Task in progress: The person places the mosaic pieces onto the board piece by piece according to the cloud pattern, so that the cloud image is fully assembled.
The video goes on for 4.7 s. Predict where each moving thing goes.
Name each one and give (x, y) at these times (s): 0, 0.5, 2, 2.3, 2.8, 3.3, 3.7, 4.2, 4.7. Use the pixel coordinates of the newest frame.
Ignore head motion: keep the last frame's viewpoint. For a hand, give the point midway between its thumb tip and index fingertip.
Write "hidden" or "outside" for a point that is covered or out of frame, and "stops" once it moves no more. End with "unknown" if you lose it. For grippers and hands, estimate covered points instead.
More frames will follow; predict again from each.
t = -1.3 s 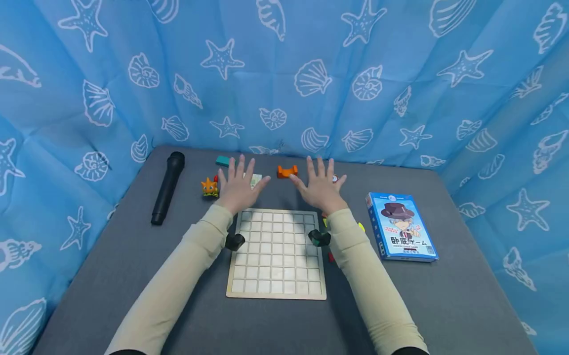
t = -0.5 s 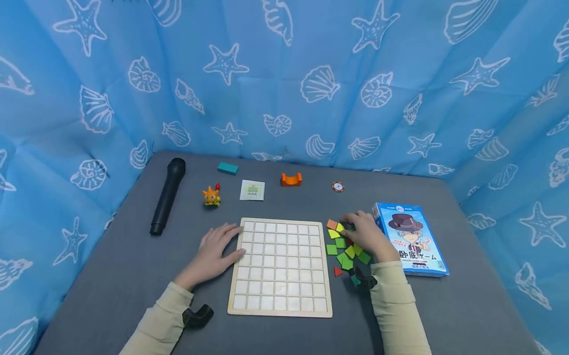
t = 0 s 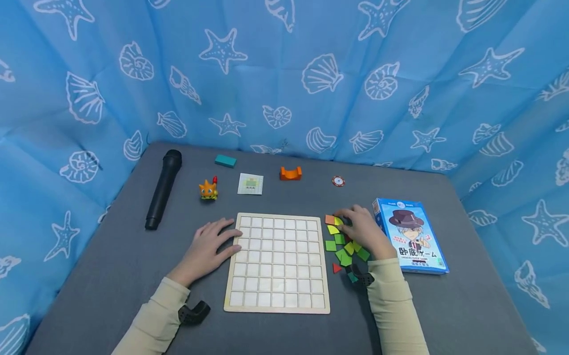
yellow quarter-circle mosaic piece: (338, 222) (338, 222) (296, 231) (293, 232) stops
right hand: (341, 221) (341, 222) (301, 235) (297, 235) (294, 235) (292, 235) (293, 235) (311, 219) (340, 219)

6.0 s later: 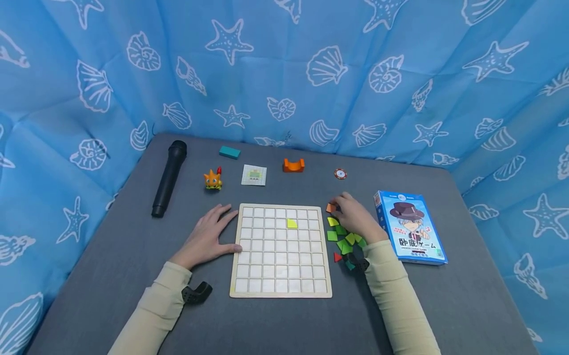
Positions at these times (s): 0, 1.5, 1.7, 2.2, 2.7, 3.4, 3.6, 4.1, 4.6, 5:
orange square mosaic piece: (330, 208) (283, 224) stops
right hand: (336, 209) (289, 225) (288, 226) (287, 226) (285, 225) (287, 226) (286, 226) (340, 206) (374, 233) (363, 226)

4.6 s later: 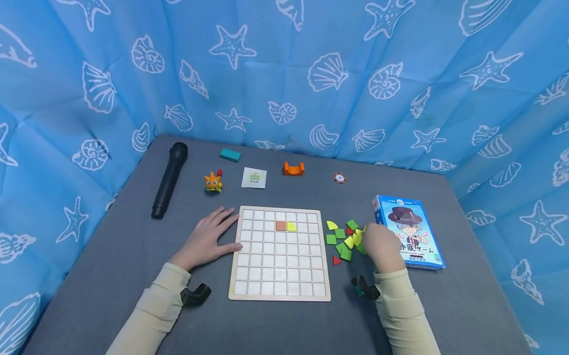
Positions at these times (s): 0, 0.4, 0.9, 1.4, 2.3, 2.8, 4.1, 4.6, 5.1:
yellow quarter-circle mosaic piece: (360, 228) (358, 227) (355, 225) (330, 219) (274, 225) stops
right hand: (373, 237) (362, 229) (361, 227) (337, 219) (280, 226) (274, 228) (273, 231) (273, 230) (298, 221)

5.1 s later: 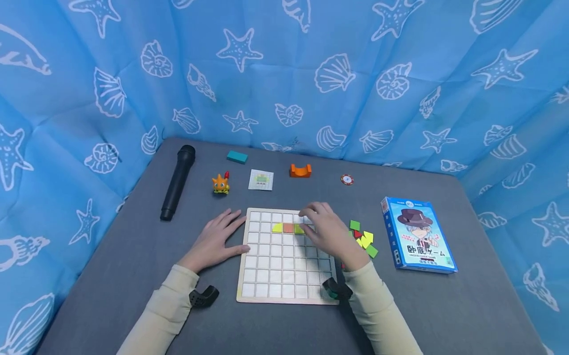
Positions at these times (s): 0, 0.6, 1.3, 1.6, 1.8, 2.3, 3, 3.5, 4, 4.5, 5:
yellow quarter-circle mosaic piece: (359, 243) (359, 243) (358, 247) (357, 247) (358, 247) (358, 248) (350, 238) (336, 239) (316, 237) (311, 239) (309, 239)
right hand: (305, 223) (355, 240) (362, 248) (360, 248) (359, 247) (360, 249) (353, 238) (343, 238) (325, 237) (319, 238) (317, 241)

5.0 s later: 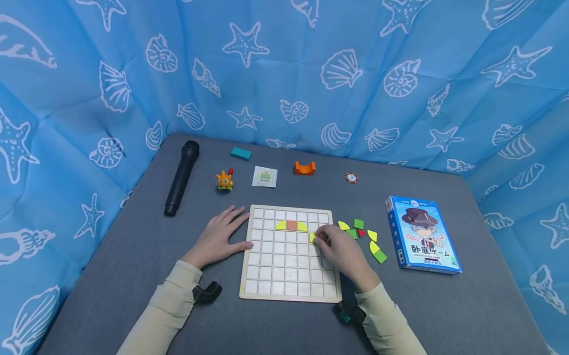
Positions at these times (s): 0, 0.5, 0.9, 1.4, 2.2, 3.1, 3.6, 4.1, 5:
yellow quarter-circle mosaic piece: (343, 226) (343, 226) (343, 226) (343, 226) (342, 225) (341, 222) (342, 224) (342, 224) (319, 249)
right hand: (320, 239) (320, 241) (320, 240) (329, 233) (350, 227) (345, 222) (345, 224) (345, 224) (324, 251)

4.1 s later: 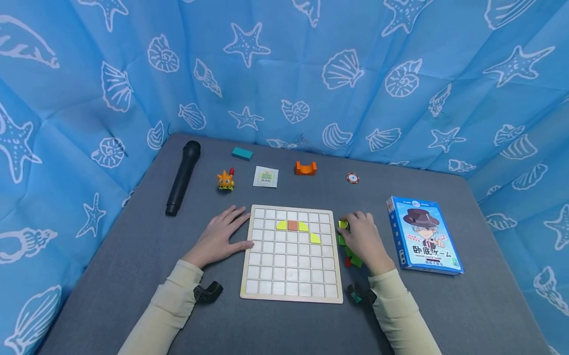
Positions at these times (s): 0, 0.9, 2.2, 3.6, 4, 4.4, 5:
yellow quarter-circle mosaic piece: (343, 224) (320, 249) (313, 249) stops
right hand: (346, 225) (325, 251) (321, 251) (320, 250) (320, 252) (323, 249) (365, 233)

